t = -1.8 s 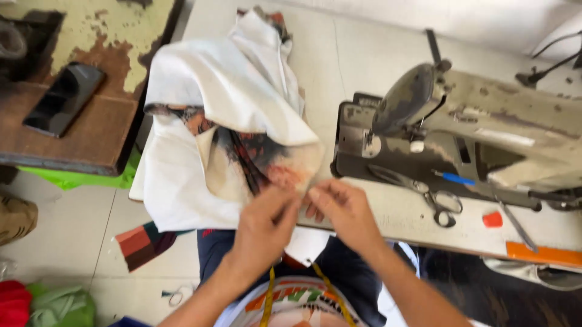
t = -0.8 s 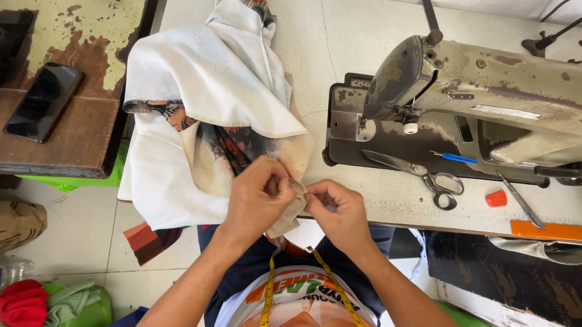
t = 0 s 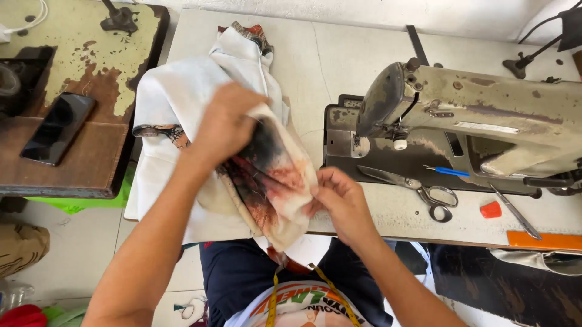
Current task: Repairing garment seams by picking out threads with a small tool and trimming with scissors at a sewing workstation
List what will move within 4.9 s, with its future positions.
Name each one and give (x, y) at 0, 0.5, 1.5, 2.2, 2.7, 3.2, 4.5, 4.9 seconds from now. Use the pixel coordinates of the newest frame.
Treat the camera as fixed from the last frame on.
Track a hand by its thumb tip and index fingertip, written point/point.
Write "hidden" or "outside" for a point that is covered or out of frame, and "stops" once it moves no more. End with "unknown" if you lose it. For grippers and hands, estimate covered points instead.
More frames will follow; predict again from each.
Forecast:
white garment with orange and black print: (227, 136) (212, 143) (221, 135) (222, 138) (223, 137) (222, 138) (216, 137) (215, 138)
left hand: (255, 109)/(269, 106) (192, 195)/(193, 173) (275, 171)/(275, 171) (283, 175)/(272, 154) (290, 161)/(293, 157) (285, 157)/(287, 155) (281, 173)/(281, 168) (285, 174)/(287, 171)
right hand: (311, 188)/(308, 184) (286, 168)/(293, 171) (288, 171)/(297, 174) (296, 156)/(287, 151) (296, 155)/(285, 153) (299, 155)/(288, 156) (292, 165)/(294, 170) (292, 171)/(296, 174)

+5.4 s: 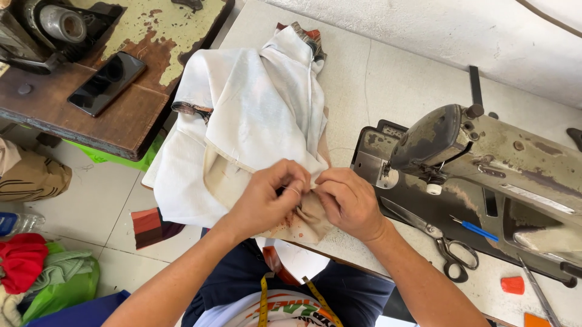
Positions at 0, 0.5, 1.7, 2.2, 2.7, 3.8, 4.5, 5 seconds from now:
left hand: (299, 184)/(305, 185) (304, 173)/(308, 170) (292, 162)/(296, 170) (307, 172)/(302, 165) (306, 185)/(305, 180) (299, 191)/(304, 189) (313, 171)/(315, 163) (317, 173)/(319, 170)
right hand: (315, 183)/(318, 188) (326, 170)/(314, 163) (327, 166)/(320, 166) (330, 167)/(326, 169) (316, 180)/(320, 187) (316, 185)/(319, 193) (322, 168)/(315, 166) (327, 166)/(320, 166)

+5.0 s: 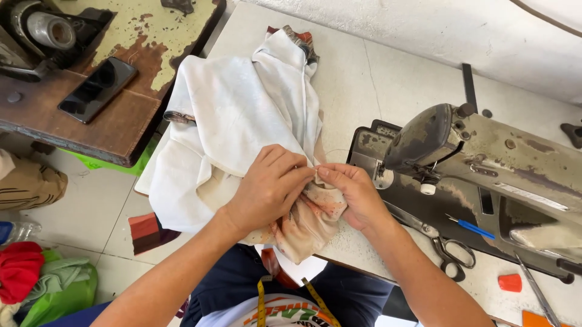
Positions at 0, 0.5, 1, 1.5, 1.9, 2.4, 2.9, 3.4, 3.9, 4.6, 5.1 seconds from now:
white garment with orange and black print: (242, 139) (241, 142) (242, 142) (226, 152) (221, 147) (223, 143) (223, 143) (223, 143) (225, 143) (216, 142) (219, 145)
left hand: (310, 176)/(312, 173) (299, 178)/(295, 183) (265, 265)/(257, 259) (227, 248)/(219, 235) (190, 225)/(195, 210) (235, 202)/(240, 204) (244, 196)/(246, 193) (252, 210)/(251, 211) (252, 228)/(253, 232) (242, 229)/(244, 228) (241, 242)/(243, 244)
right hand: (321, 168)/(315, 168) (320, 172)/(314, 173) (343, 156)/(343, 142) (253, 263)/(242, 250) (263, 241)/(251, 240) (307, 214)/(302, 205) (266, 211)/(257, 214) (263, 216)/(254, 226) (258, 216)/(252, 229) (266, 227)/(262, 224) (262, 239)/(263, 249)

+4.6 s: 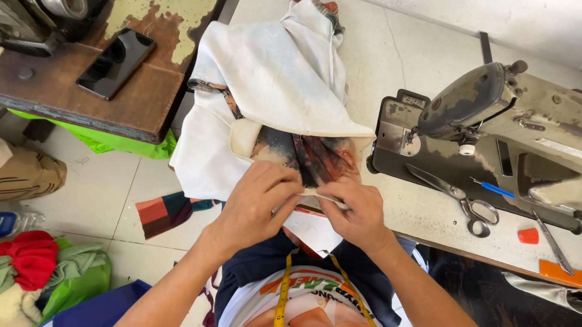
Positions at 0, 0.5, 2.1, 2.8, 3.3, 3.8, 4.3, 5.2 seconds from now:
white garment with orange and black print: (269, 109) (269, 112) (275, 87) (286, 118) (318, 127) (312, 114) (325, 110) (306, 111)
blue seam ripper: (495, 188) (495, 188) (495, 188) (495, 188) (495, 188) (490, 189) (443, 190) (331, 194)
left hand: (300, 193)/(303, 191) (299, 206)/(302, 207) outside (126, 119)/(139, 113) (244, 121)/(232, 108) (309, 176)/(312, 164) (313, 177)/(331, 169) (303, 167)/(308, 164)
right hand: (318, 192)/(316, 188) (312, 204)/(316, 212) (466, 9)/(474, 13) unknown

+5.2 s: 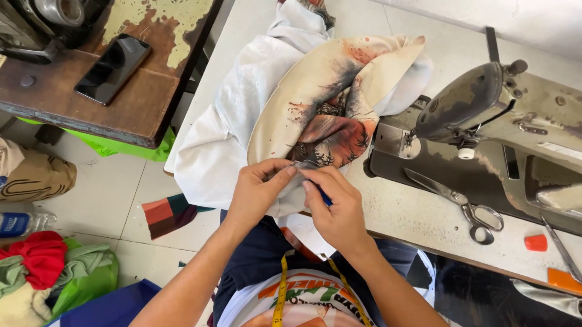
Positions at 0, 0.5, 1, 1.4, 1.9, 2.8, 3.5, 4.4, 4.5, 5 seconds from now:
blue seam ripper: (323, 194) (310, 187) (311, 189) (314, 188) (313, 186) hidden hidden (315, 186) stops
left hand: (295, 167)/(299, 164) (282, 162)/(289, 159) (282, 162)/(288, 162) stops
right hand: (308, 182)/(300, 171) (298, 174)/(289, 164) (296, 178)/(287, 165) (298, 177)/(289, 165) (297, 176)/(288, 165) (338, 155)/(330, 153) (306, 176)/(300, 169) (296, 173)/(290, 163) stops

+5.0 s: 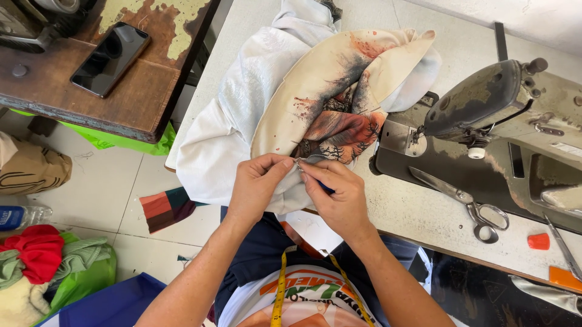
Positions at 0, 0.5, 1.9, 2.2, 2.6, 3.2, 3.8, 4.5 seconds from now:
white garment with orange and black print: (300, 104) (299, 104) (299, 104) (300, 104) (300, 105) (297, 109) (309, 107) (312, 109)
blue seam ripper: (325, 185) (323, 185) (324, 185) (325, 183) (330, 188) (328, 201) (417, 184) (515, 165)
left hand: (291, 160)/(297, 162) (291, 159)/(296, 162) (290, 160)/(296, 164) (291, 160)/(298, 164) (292, 168)/(301, 165) (302, 185)/(311, 183) (317, 188)/(325, 184) (320, 211)/(326, 207)
right hand: (304, 173)/(298, 162) (303, 171)/(299, 160) (305, 171)/(300, 160) (306, 169)/(302, 159) (311, 175)/(311, 173) (321, 181)/(325, 187) (462, 173)/(466, 162) (329, 210)/(321, 216)

